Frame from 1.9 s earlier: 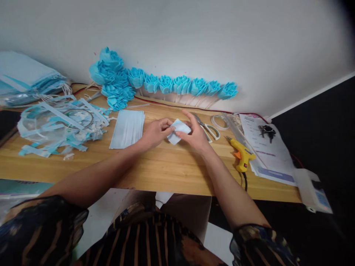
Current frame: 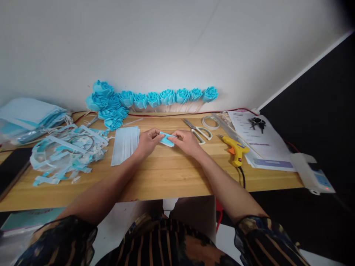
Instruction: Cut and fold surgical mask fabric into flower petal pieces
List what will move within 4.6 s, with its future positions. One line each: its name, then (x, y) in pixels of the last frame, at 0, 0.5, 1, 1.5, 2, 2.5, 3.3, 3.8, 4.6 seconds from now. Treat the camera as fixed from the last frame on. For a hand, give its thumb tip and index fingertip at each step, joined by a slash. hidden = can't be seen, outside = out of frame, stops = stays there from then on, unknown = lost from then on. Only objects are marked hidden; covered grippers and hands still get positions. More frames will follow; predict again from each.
small folded piece of blue mask fabric: (167, 140) (169, 141) (168, 136) (168, 136) (167, 138) (173, 144) (170, 138) (170, 139) (168, 140)
left hand: (167, 135)/(162, 136) (166, 136)/(164, 138) (160, 124)/(167, 133) (162, 126)/(167, 138) (167, 134)/(166, 137) (173, 144)/(174, 136) (167, 134)/(165, 133) stops
right hand: (168, 137)/(171, 142) (170, 138)/(174, 144) (170, 135)/(174, 133) (168, 135)/(171, 135) (178, 130)/(171, 133) (176, 146)/(179, 133) (169, 142)/(170, 139) (176, 138)/(175, 137) (171, 135)/(168, 138)

